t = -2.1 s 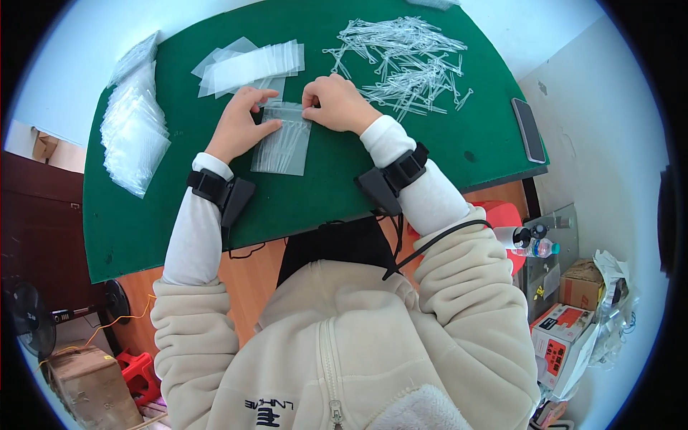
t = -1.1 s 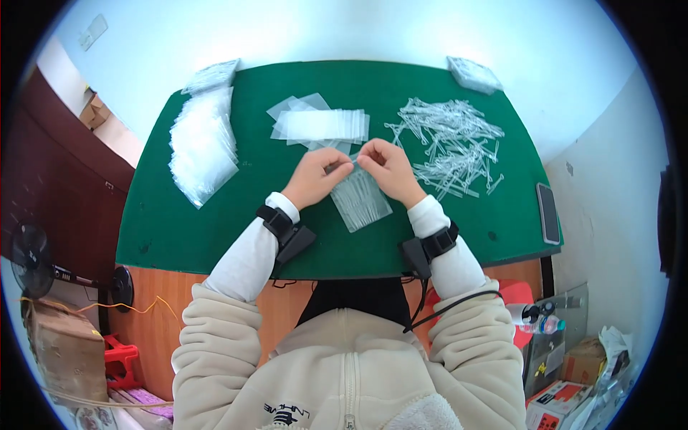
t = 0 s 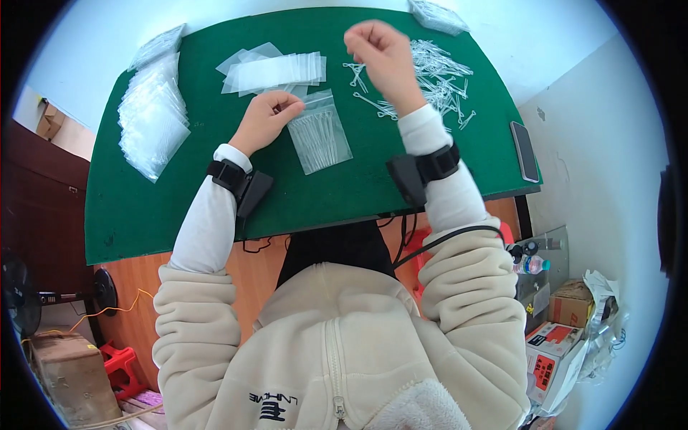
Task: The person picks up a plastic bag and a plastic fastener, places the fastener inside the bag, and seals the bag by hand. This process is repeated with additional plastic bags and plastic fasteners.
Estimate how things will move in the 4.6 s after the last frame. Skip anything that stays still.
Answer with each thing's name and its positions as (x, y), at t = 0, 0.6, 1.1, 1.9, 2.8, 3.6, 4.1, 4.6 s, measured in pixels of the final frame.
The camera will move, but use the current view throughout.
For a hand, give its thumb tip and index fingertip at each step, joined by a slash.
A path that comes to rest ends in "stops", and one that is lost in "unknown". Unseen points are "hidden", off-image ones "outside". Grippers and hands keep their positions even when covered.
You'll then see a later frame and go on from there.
clear zip bag filled with fasteners: hidden (319, 135) (323, 134) (321, 139) (319, 147) (305, 138) (296, 134) (296, 134)
right hand: (348, 36)/(347, 40) (299, 56)/(305, 53) (384, 141)/(388, 139) (452, 255)/(447, 245) (439, 243)/(433, 238) (476, 256)/(471, 248) (475, 261)/(467, 255) (453, 257)/(446, 249)

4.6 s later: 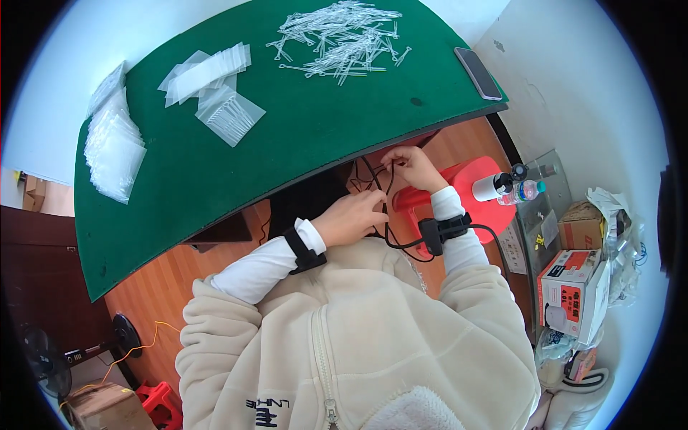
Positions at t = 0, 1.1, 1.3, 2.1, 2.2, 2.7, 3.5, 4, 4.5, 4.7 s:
left hand: (371, 230)/(386, 218) (384, 197)/(390, 188) (386, 194)/(383, 178) (377, 224)/(379, 214) (364, 228)/(367, 218) (332, 213)/(334, 197) (332, 262)/(350, 244) (239, 310)/(260, 308) (204, 338)/(217, 332) (203, 349)/(220, 336)
right hand: (396, 169)/(384, 163) (385, 278)/(384, 279) (351, 290)/(349, 289) (83, 290)/(92, 287) (122, 274)/(129, 270) (313, 242)/(324, 238) (418, 18)/(414, 18) (328, 57)/(327, 50) (141, 85)/(149, 77) (134, 91)/(139, 82)

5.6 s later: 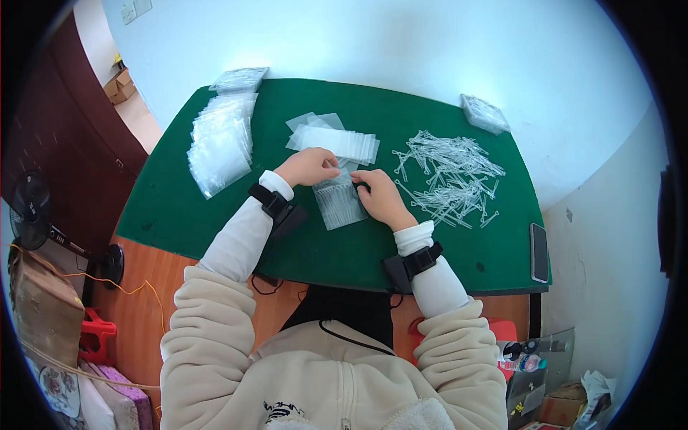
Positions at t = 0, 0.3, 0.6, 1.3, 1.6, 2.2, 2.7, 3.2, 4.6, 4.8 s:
clear zip bag filled with fasteners: (339, 201) (341, 199) (339, 204) (354, 201) (356, 195) (352, 198) (347, 205) (366, 191) (358, 212) (359, 202)
left hand: (338, 173)/(333, 166) (334, 177)/(327, 164) (339, 180)/(337, 166) (338, 168)/(335, 167) (323, 163)/(320, 162) (329, 163)/(325, 163) (332, 170)/(330, 167) (327, 160)/(331, 156) (353, 172)/(349, 177) (345, 167)/(342, 172)
right hand: (362, 187)/(354, 175) (361, 177)/(354, 166) (362, 172)/(357, 164) (354, 164)/(358, 165) (355, 163)/(358, 162) (355, 167)/(359, 166) (344, 173)/(347, 172) (357, 158)/(360, 160) (361, 167)/(363, 171) (364, 162)/(366, 166)

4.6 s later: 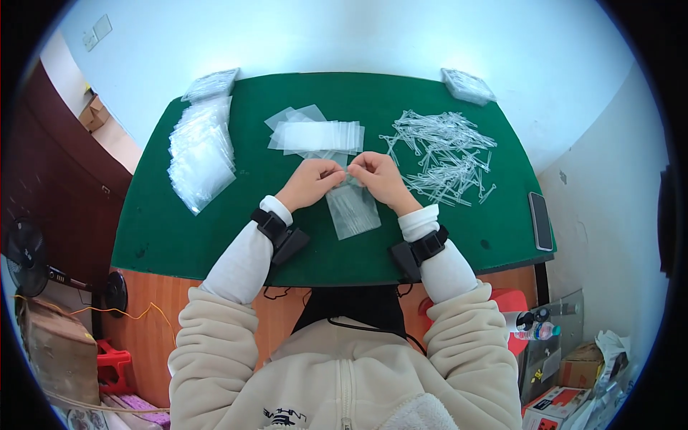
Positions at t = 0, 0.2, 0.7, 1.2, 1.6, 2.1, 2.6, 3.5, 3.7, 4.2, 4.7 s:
clear zip bag filled with fasteners: (351, 207) (351, 197) (346, 195) (342, 207) (350, 206) (353, 207) (336, 194) (351, 174) (350, 193) (339, 185) (201, 175)
left hand: (342, 176)/(338, 181) (332, 171)/(330, 177) (322, 173)/(318, 172) (316, 180)/(312, 179) (307, 189)/(303, 189) (313, 189)/(309, 189) (304, 176)/(302, 175) (307, 153)/(307, 153) (315, 165)/(320, 156) (278, 200)/(280, 193) (164, 225)/(147, 214)
right hand: (349, 168)/(352, 173) (352, 163)/(355, 166) (351, 170)/(353, 169) (330, 178)/(333, 176) (317, 181)/(320, 180) (319, 184)/(323, 182) (326, 169)/(329, 168) (356, 146)/(355, 152) (350, 159)/(349, 168) (338, 176)/(337, 178) (402, 183)/(403, 186)

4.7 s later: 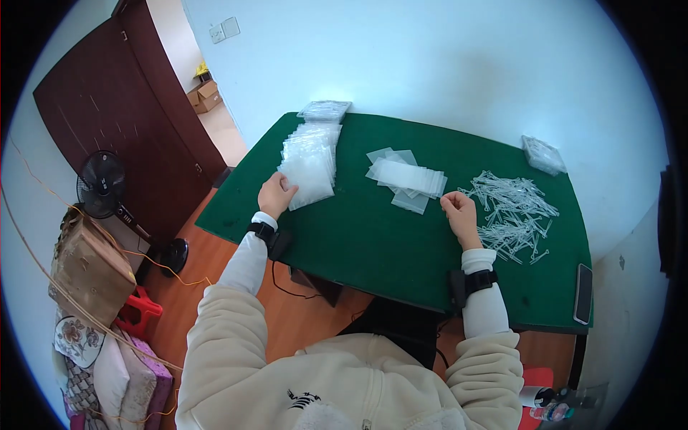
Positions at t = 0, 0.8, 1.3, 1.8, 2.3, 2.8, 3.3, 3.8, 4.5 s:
pile of clear plastic fasteners: (512, 215) (518, 216) (506, 201) (494, 187) (476, 187) (470, 182) (459, 185) stops
left hand: (295, 188)/(285, 179) (337, 195)/(327, 156) (425, 174)/(409, 129) (409, 166)/(400, 149) (402, 158)/(394, 139) (398, 158)/(393, 143) (393, 171)/(388, 155) (390, 161)/(385, 144) (396, 172)/(396, 157)
right hand: (441, 199)/(442, 201) (492, 213)/(513, 209) unknown

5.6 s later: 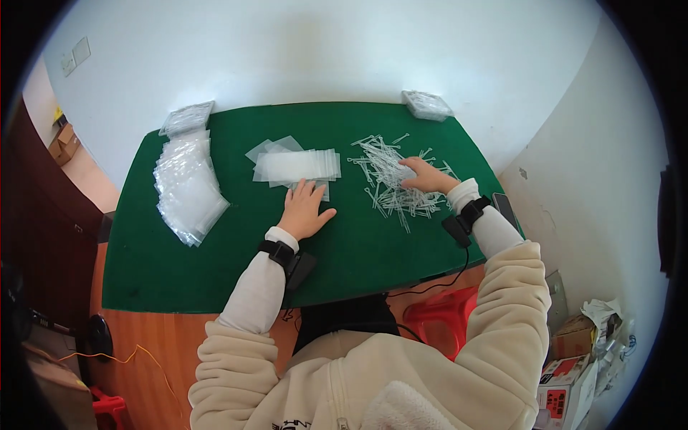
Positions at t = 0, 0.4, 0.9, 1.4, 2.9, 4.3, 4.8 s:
stack of empty clear zip bags: (296, 166) (286, 163) (282, 165) (279, 165) (301, 161) stops
small bunch of clear plastic fasteners: hidden hidden hidden hidden (338, 184) (339, 183) (323, 186)
left hand: (329, 209)/(319, 185) (308, 216)/(294, 191) (300, 213)/(287, 190) (302, 209)/(296, 191) (340, 185)/(349, 188) (342, 187)/(350, 192) (321, 185)/(330, 189)
right hand: (402, 183)/(397, 164) (385, 198)/(384, 168) (399, 201)/(400, 195) (382, 170)/(381, 165) (380, 186)/(383, 185) (374, 173)/(374, 167) (374, 184)/(375, 182)

